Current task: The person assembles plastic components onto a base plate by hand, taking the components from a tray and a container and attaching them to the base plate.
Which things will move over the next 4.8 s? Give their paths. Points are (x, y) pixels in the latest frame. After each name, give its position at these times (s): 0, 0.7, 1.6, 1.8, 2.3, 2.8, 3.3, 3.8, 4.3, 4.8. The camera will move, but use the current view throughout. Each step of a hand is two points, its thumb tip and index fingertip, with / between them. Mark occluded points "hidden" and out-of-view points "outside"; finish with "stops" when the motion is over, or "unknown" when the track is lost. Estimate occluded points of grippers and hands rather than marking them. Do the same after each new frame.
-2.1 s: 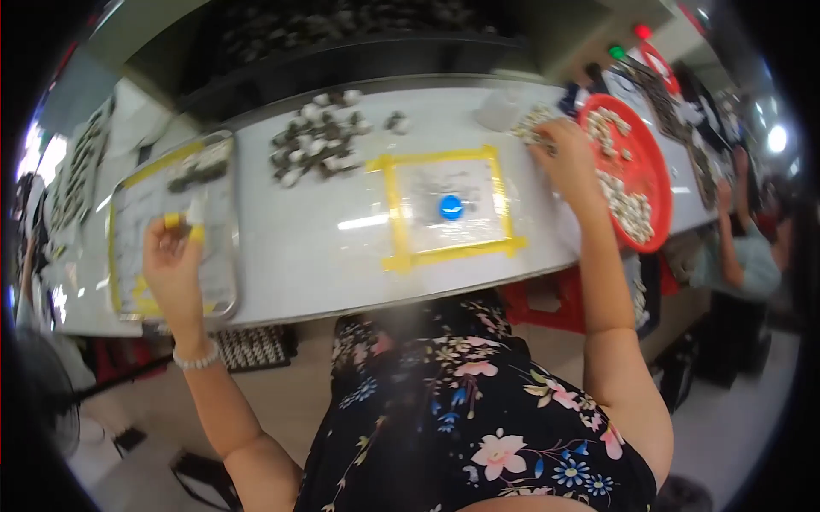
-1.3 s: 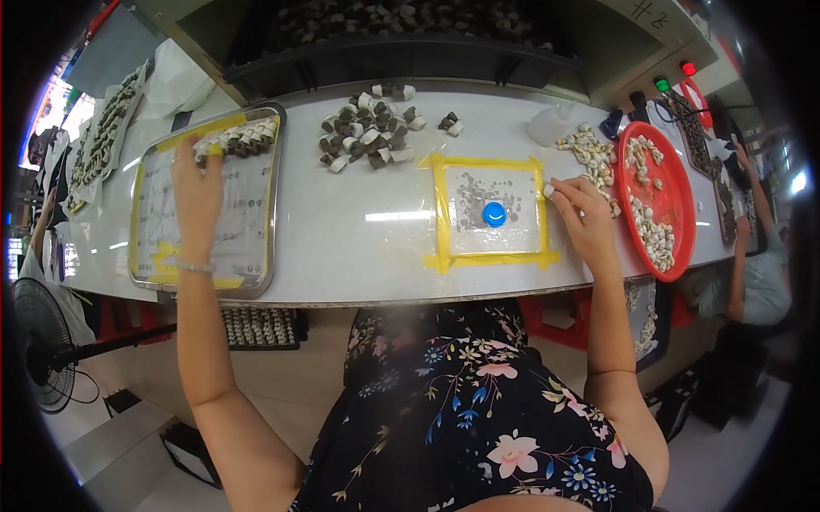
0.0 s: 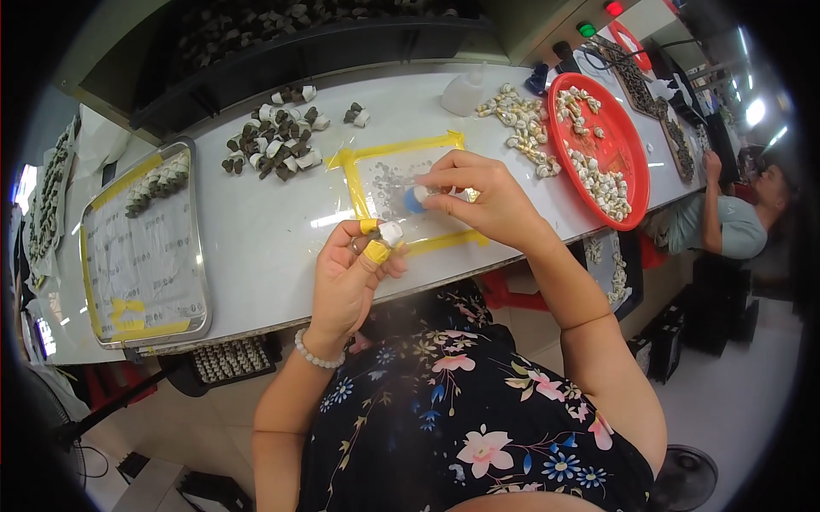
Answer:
brown and white figurine base: (386, 234) (392, 242) (112, 223) (127, 211) (127, 211) (127, 211) (127, 211) (127, 211) (127, 211) hidden
white and gold figurine top: (424, 193) (407, 235) (119, 207) hidden hidden hidden hidden hidden hidden hidden
brown and white figurine base: hidden hidden hidden hidden hidden (292, 217) (369, 235) (389, 234) (395, 244) (138, 232)
white and gold figurine top: hidden hidden (500, 149) (491, 149) (482, 163) (424, 194) (424, 194) (413, 219) (411, 236) (146, 216)
left hand: (378, 242)/(376, 223) (388, 252)/(385, 237) (121, 216)/(114, 216) (123, 218)/(117, 215) (273, 194)/(264, 163) (297, 229)/(285, 204) (372, 249)/(359, 218) (387, 249)/(377, 220) (392, 258)/(387, 235) (143, 247)/(131, 236)
right hand: (431, 207)/(423, 185) (420, 252)/(404, 227) (514, 154)/(508, 142) (506, 159)/(502, 143) (486, 171)/(488, 154) (433, 209)/(425, 188) (431, 209)/(424, 188) (422, 236)/(414, 212) (421, 253)/(410, 231) (533, 141)/(534, 130)

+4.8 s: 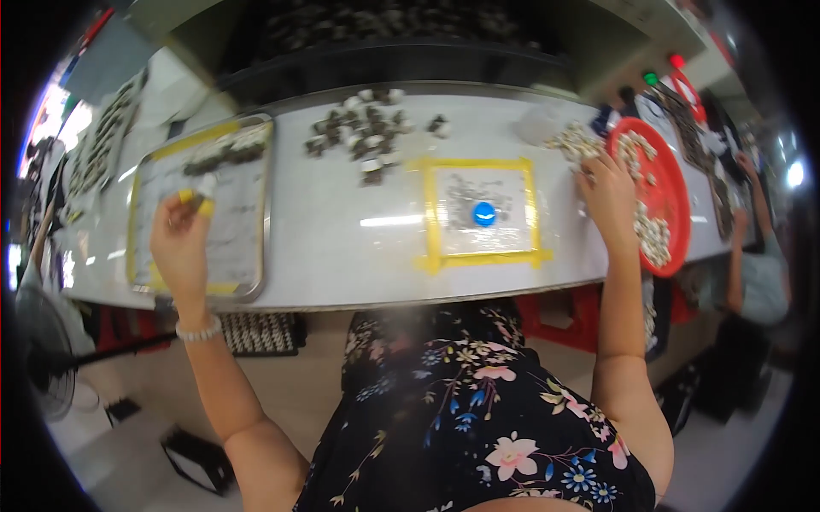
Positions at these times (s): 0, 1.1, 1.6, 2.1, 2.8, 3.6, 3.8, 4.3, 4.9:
brown and white figurine base: (200, 195) (184, 170) (184, 170) (184, 170) (184, 170) hidden hidden hidden hidden
brown and white figurine base: hidden (367, 167) (382, 209) (445, 238) (451, 248) (161, 174) (155, 179) hidden hidden
white and gold figurine top: hidden (509, 208) (481, 213) (479, 221) (465, 243) (167, 165) hidden hidden hidden
left hand: (201, 210)/(190, 197) (385, 207)/(379, 174) (391, 221)/(390, 197) (434, 240)/(440, 229) (444, 249)/(444, 239) (159, 179)/(150, 175) (159, 181)/(149, 177) (182, 181)/(170, 170) (169, 172)/(159, 160)
right hand: (586, 176)/(589, 166) (520, 219)/(518, 197) (490, 224)/(482, 206) (488, 234)/(481, 212) (478, 256)/(471, 236) (567, 198)/(571, 187) (566, 201)/(569, 188) stops

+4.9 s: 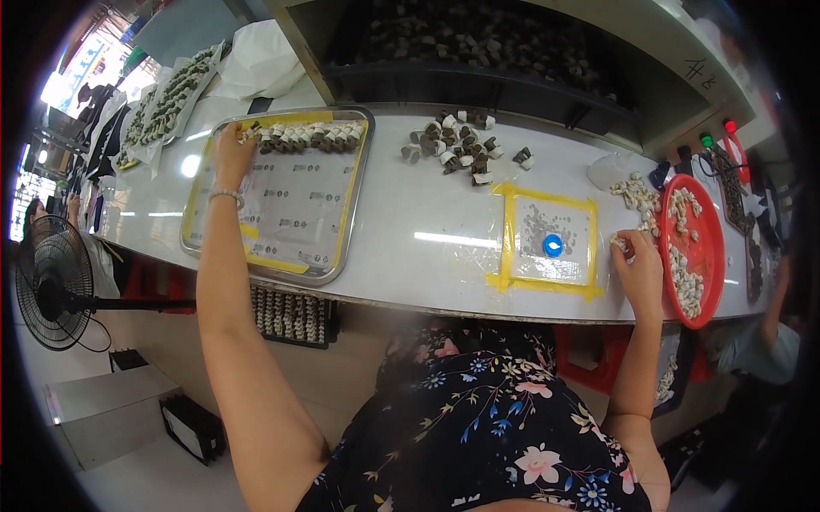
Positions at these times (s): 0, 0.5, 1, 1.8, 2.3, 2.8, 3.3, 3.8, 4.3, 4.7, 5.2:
brown and white figurine base: hidden hidden hidden hidden hidden hidden hidden (481, 220) (486, 224) (508, 244) (536, 257)
white and gold figurine top: (620, 243) (618, 238) (617, 238) (615, 241) (615, 242) (614, 241) (593, 242) (584, 247) (586, 248) (587, 253) (575, 251)
left hand: (249, 140)/(240, 126) (233, 144)/(231, 138) (245, 155)/(236, 151) (253, 144)/(246, 141) (262, 145)/(250, 128) (277, 154)/(274, 132) (446, 199)/(459, 167) (452, 240)/(459, 214) (464, 236)/(468, 212) (487, 246)/(489, 233) (512, 267)/(513, 243)
right hand: (619, 248)/(623, 236) (617, 245)/(622, 234) (617, 246)/(622, 234) (616, 247)/(621, 236) (617, 247)/(621, 237) (614, 247)/(618, 237) (598, 253)/(600, 238) (588, 260)/(592, 238) (584, 260)/(587, 241) (590, 263)/(588, 244) (580, 257)/(578, 242)

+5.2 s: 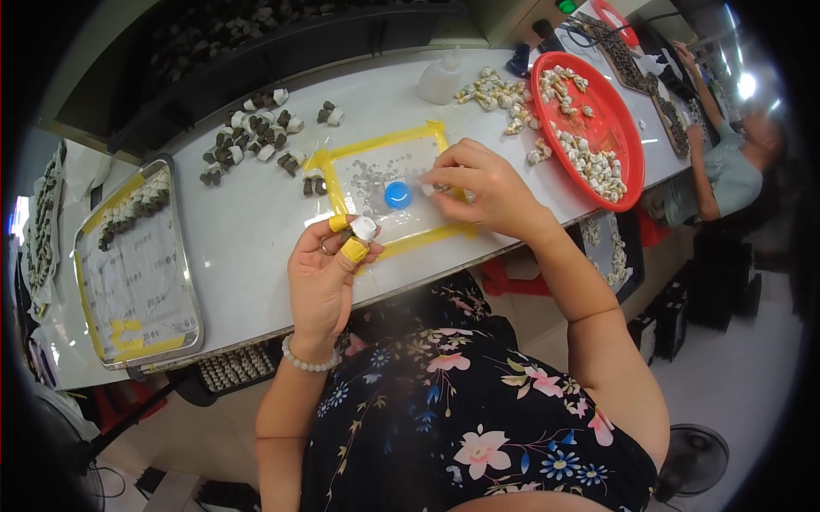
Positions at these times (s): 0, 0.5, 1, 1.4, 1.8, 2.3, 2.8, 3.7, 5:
brown and white figurine base: (360, 230) (364, 231) (367, 233) (367, 237) (377, 235) (222, 251) (97, 251) (99, 241) (99, 241)
white and gold figurine top: (432, 188) (417, 190) (397, 193) (380, 227) (395, 223) (237, 230) (99, 238) hidden hidden
brown and white figurine base: hidden hidden hidden hidden hidden hidden hidden (189, 187) (361, 242)
white and gold figurine top: hidden hidden hidden hidden hidden (525, 156) (500, 153) (472, 171) (400, 192)
left hand: (357, 244)/(351, 216) (359, 246)/(353, 219) (361, 247)/(355, 222) (364, 248)/(359, 228) (369, 251)/(362, 232) (228, 268)/(207, 252) (103, 250)/(93, 251) (216, 193)/(202, 163) (360, 246)/(358, 223)
right hand: (442, 192)/(430, 177) (414, 198)/(396, 187) (416, 201)/(393, 182) (400, 232)/(375, 208) (430, 218)/(410, 197) (539, 159)/(533, 149) (512, 159)/(512, 148) (487, 180)/(483, 164) (414, 199)/(400, 188)

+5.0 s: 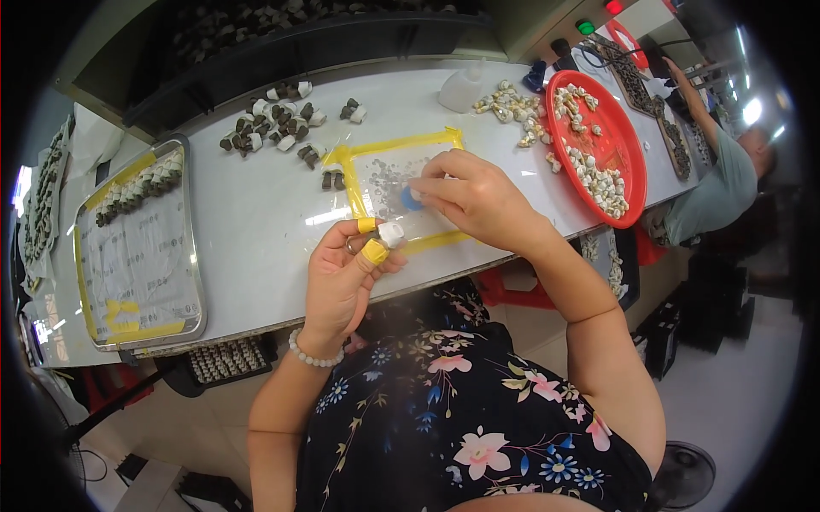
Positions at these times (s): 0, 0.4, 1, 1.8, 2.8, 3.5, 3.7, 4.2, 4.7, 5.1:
brown and white figurine base: (387, 236) (386, 236) (390, 248) (89, 228) (99, 223) (99, 223) (99, 223) (99, 223) (99, 223) hidden
white and gold figurine top: (416, 193) (407, 223) (390, 240) (97, 211) hidden hidden hidden hidden hidden hidden
brown and white figurine base: hidden hidden hidden hidden (273, 171) (292, 201) (312, 227) (377, 230) (382, 233) (386, 231)
white and gold figurine top: hidden hidden hidden (514, 151) (454, 195) (417, 193) (418, 192) (420, 190) (395, 225) (402, 224)
left hand: (374, 243)/(374, 221) (374, 245)/(375, 225) (360, 266)/(350, 239) (97, 223)/(89, 219) (276, 189)/(287, 155) (294, 217)/(299, 203) (306, 226)/(327, 221) (354, 225)/(376, 223) (364, 225)/(381, 222) (366, 228)/(375, 228)
right hand: (429, 201)/(417, 190) (426, 230)/(409, 206) (475, 191)/(466, 172) (515, 161)/(510, 140) (466, 198)/(449, 179) (428, 200)/(422, 186) (426, 200)/(418, 188) (429, 201)/(421, 181) (410, 232)/(397, 210) (426, 233)/(411, 210)

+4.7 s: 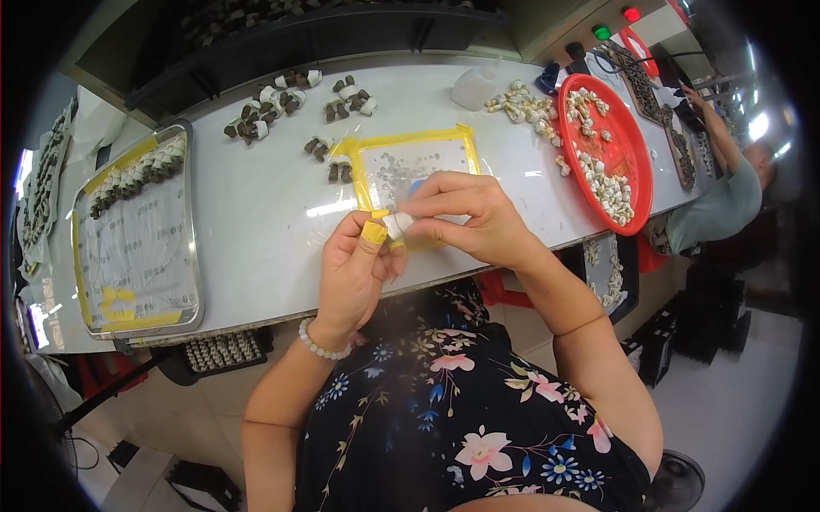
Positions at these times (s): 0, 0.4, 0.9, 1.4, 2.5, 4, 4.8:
brown and white figurine base: (389, 229) (393, 227) (163, 218) (90, 208) hidden hidden hidden
white and gold figurine top: (404, 221) (410, 220) (173, 199) (93, 195) hidden hidden hidden
brown and white figurine base: (340, 170) (340, 170) (340, 170) (340, 170) (319, 192) (395, 244) (258, 227)
white and gold figurine top: hidden hidden hidden hidden (456, 185) (414, 234) (277, 214)
left hand: (371, 220)/(389, 217) (373, 223)/(381, 224) (162, 231)/(154, 212) (93, 208)/(86, 206) (324, 208)/(322, 176) (389, 258)/(385, 236) (262, 249)/(244, 214)
right hand: (419, 230)/(406, 207) (434, 231)/(420, 207) (572, 172)/(566, 161) (577, 163)/(569, 150) (469, 191)/(458, 175) (434, 242)/(415, 222) (525, 123)/(524, 108)

